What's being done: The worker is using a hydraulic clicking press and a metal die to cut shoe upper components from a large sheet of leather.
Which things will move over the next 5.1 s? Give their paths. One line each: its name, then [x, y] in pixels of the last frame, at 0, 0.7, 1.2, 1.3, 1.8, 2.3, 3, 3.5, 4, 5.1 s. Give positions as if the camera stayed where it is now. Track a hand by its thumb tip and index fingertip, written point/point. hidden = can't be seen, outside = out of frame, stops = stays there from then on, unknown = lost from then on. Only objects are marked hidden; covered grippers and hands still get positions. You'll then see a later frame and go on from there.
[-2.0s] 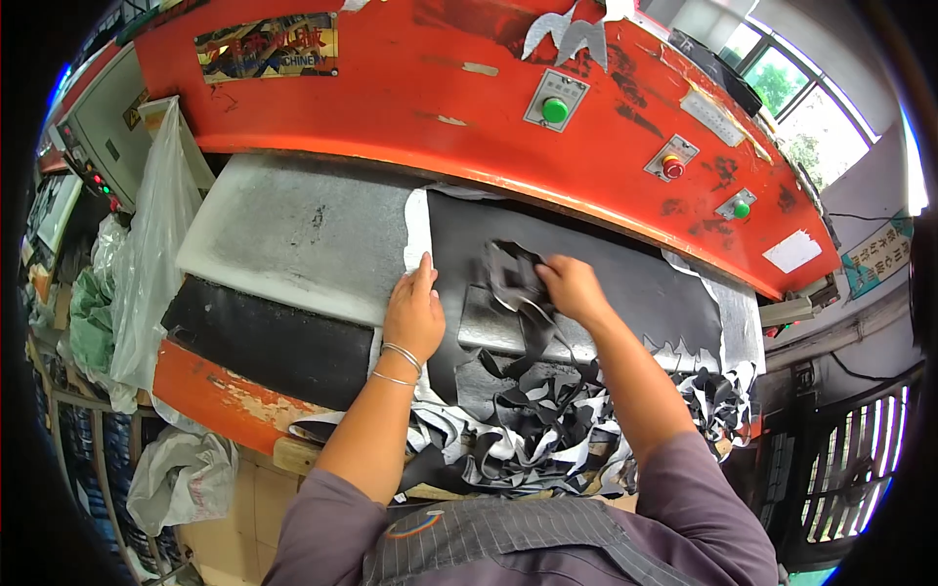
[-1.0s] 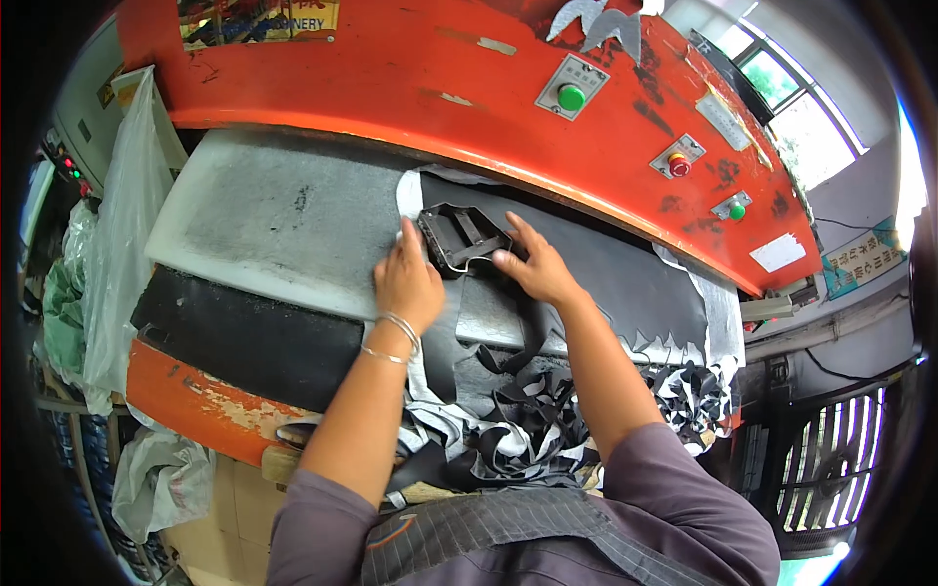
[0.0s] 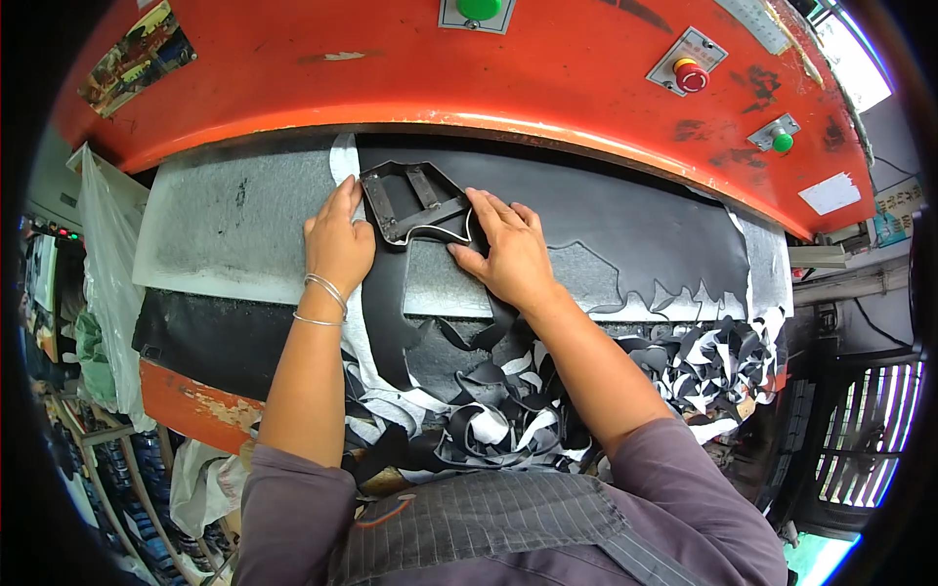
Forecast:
metal cutting die: [416, 204] [467, 222] [467, 222] [467, 222] [467, 222] [419, 262] [507, 292] [514, 261] [522, 250] [518, 268]
sliding press table with grey cutting board: [447, 278] [447, 278] [447, 278] [483, 283] [463, 281] [469, 292] stops
cut leather piece, grey backing: hidden hidden hidden hidden hidden hidden [385, 369] [337, 383] stops
left hand: [355, 223]/[348, 177] [456, 179]/[458, 163] [442, 374]/[413, 387] [413, 434]/[391, 440] [435, 460]/[409, 463] [432, 353]/[418, 318] [369, 369]/[344, 357] [463, 299]/[447, 242] [449, 295]/[421, 236] [470, 323]/[457, 267]
right hand: [456, 249]/[475, 191] [824, 192]/[821, 181] [690, 375]/[707, 334] [576, 476]/[586, 430] [573, 480]/[578, 453] [452, 291]/[432, 231] [483, 334]/[506, 290] [537, 272]/[556, 227] [540, 221]/[543, 218] [524, 334]/[562, 262]

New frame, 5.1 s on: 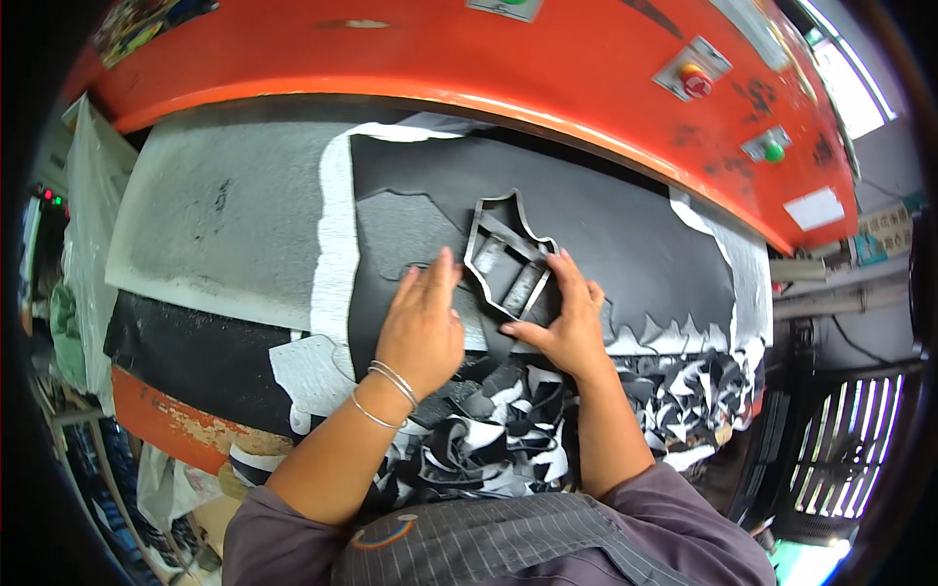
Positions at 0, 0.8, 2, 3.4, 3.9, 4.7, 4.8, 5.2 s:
metal cutting die: [509, 256] [522, 241] hidden [460, 370] [458, 171] [449, 147] [452, 147] [457, 147]
sliding press table with grey cutting board: [440, 293] [440, 293] [469, 332] [438, 286] stops
left hand: [449, 312]/[442, 248] [441, 292]/[445, 231] [432, 530]/[414, 531] [447, 384]/[443, 305] [388, 392]/[374, 387] [385, 191]/[377, 129] stops
right hand: [507, 332]/[554, 258] [508, 313]/[555, 239] [499, 536]/[514, 524] [454, 434]/[456, 342] [474, 233]/[458, 154] [474, 194]/[506, 140] [476, 194]/[506, 142] [484, 194]/[523, 136]

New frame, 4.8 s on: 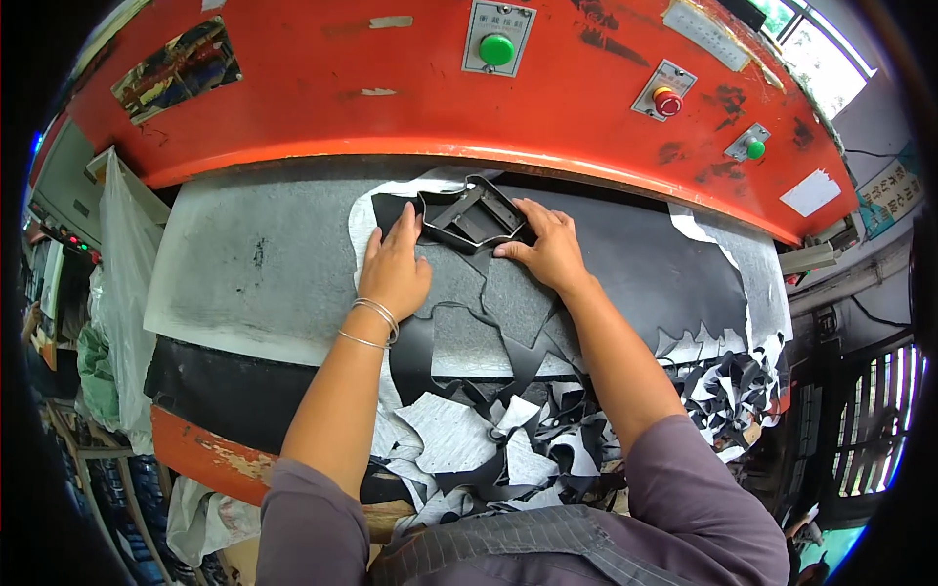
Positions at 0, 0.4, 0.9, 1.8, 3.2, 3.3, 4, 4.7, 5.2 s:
metal cutting die: [472, 215] [476, 216] hidden hidden [708, 424] [716, 423] [690, 331] [575, 255] [569, 256]
sliding press table with grey cutting board: [462, 337] [462, 337] [462, 337] [474, 338] [507, 324] stops
left hand: [420, 262]/[403, 207] [421, 261]/[407, 205] [606, 200]/[572, 213] [438, 535]/[424, 531] [708, 465]/[694, 411] [710, 464]/[696, 417] [483, 480]/[441, 465] [530, 299]/[516, 252] [530, 305]/[513, 256]
right hand: [498, 254]/[519, 201] [505, 254]/[533, 196] [823, 199]/[828, 206] [538, 549]/[543, 530] [712, 465]/[696, 421] [726, 464]/[705, 427] [689, 352]/[679, 319] [614, 289]/[591, 286] [580, 312]/[588, 264]

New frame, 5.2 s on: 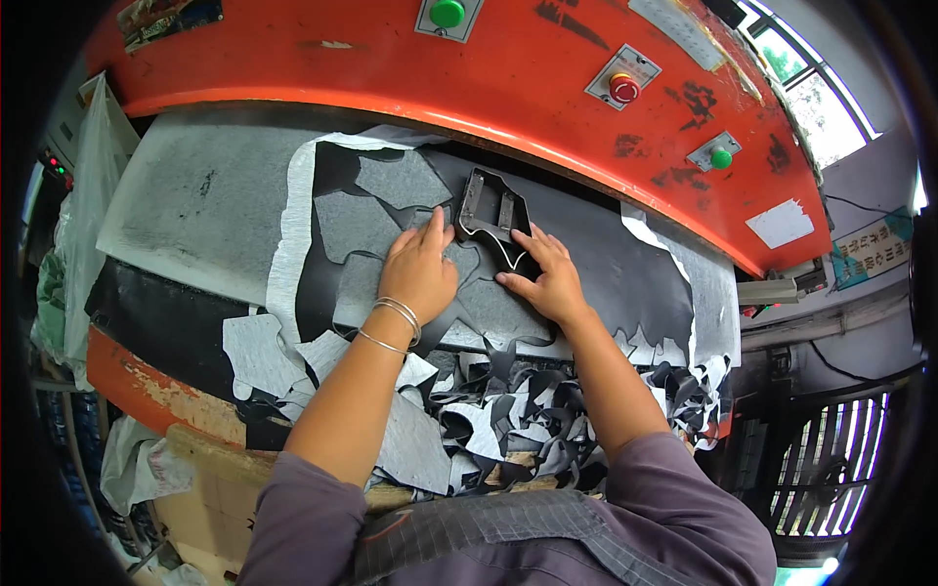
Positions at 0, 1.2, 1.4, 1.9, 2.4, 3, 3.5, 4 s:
metal cutting die: [494, 217] hidden hidden [544, 299] [494, 214] [614, 313] [589, 275] [577, 260]
sliding press table with grey cutting board: [432, 308] [432, 308] [440, 302] [449, 319] [496, 316] stops
cut black leather piece: hidden hidden hidden hidden hidden [565, 269] [514, 212] [457, 241]
left hand: [445, 262]/[436, 207] [523, 268]/[477, 293] [520, 521]/[519, 500] [496, 519]/[498, 508] [457, 250]/[449, 194] [553, 317]/[538, 239] [526, 232]/[503, 235] [476, 266]/[452, 205]
right hand: [500, 280]/[517, 232] [788, 276]/[815, 279] [539, 506]/[539, 469] [511, 516]/[517, 495] [484, 260]/[504, 208] [589, 366]/[588, 321] [576, 309]/[589, 282] [568, 293]/[591, 256]

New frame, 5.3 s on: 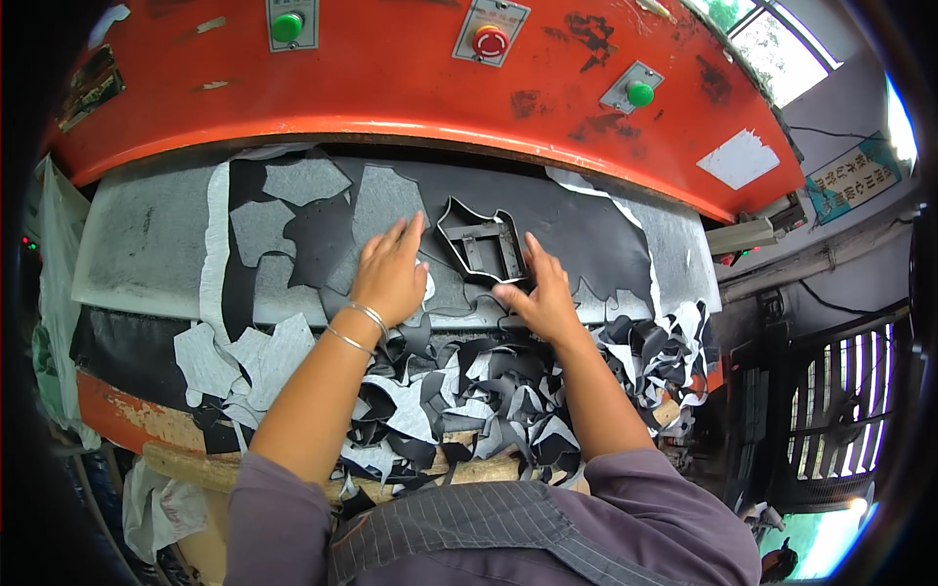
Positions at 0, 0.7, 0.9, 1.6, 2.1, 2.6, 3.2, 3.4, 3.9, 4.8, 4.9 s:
metal cutting die: [482, 242] [488, 241] [484, 239] [489, 243] [486, 240] [487, 241] [485, 257] [485, 257] [478, 254] [463, 249] [493, 237]
sliding press table with grey cutting board: [403, 300] [403, 300] [403, 300] [403, 300] [403, 300] [403, 300] [403, 300] [403, 300] [423, 341] [421, 306] [421, 306]
left hand: [419, 267]/[416, 214] [433, 266]/[437, 228] [431, 252]/[428, 196] [430, 254]/[432, 205] [425, 255]/[430, 204] [424, 253]/[426, 200] [370, 233]/[365, 207] [150, 173]/[174, 174] [461, 523]/[460, 497] [454, 312]/[438, 265] [461, 307]/[445, 262]
right hand: [497, 287]/[528, 241] [517, 281]/[524, 225] [524, 282]/[532, 222] [514, 286]/[529, 233] [518, 279]/[530, 227] [514, 282]/[525, 230] [591, 265]/[621, 226] [749, 214]/[776, 200] [481, 513]/[477, 480] [472, 290]/[471, 236] [495, 274]/[502, 224]

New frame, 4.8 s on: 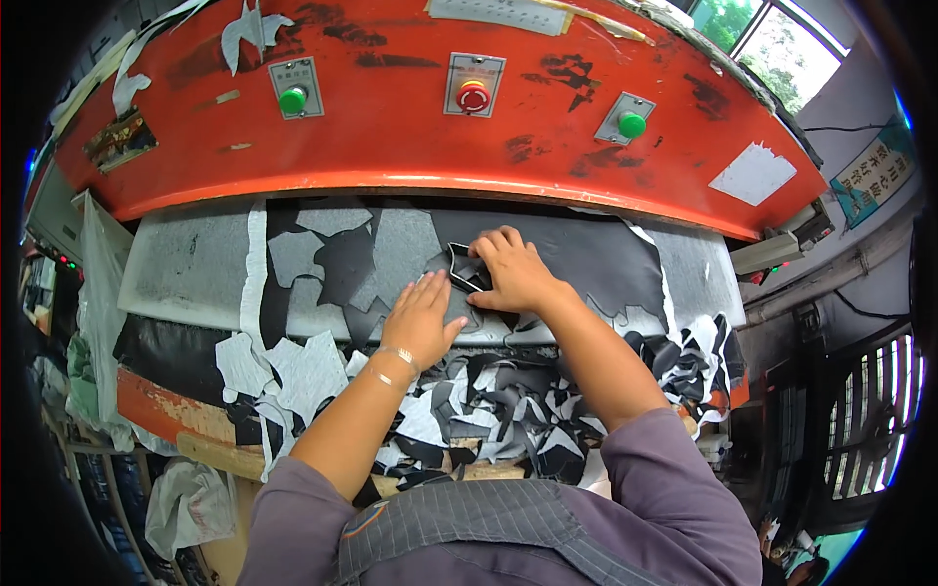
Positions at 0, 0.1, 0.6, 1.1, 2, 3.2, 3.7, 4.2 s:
metal cutting die: [472, 267] [496, 255] [525, 355] [573, 310] [475, 222] [472, 243] stops
sliding press table with grey cutting board: [432, 322] [432, 322] [432, 322] [432, 322] [432, 322] [432, 322] [441, 343] [452, 324]
cut leather piece, grey backing: hidden hidden [491, 343] [442, 374] stops
left hand: [460, 321]/[446, 280] [467, 318]/[454, 278] [498, 350]/[493, 340] [394, 300]/[378, 263] [439, 256]/[412, 211] [248, 155]/[263, 160] [498, 496]/[489, 469] [506, 492]/[502, 472]
right hand: [477, 302]/[477, 255] [496, 287]/[500, 242] [510, 379]/[513, 338] [595, 269]/[583, 244] [505, 231]/[509, 197] [688, 161]/[712, 142] [529, 496]/[525, 458] [529, 491]/[531, 467]

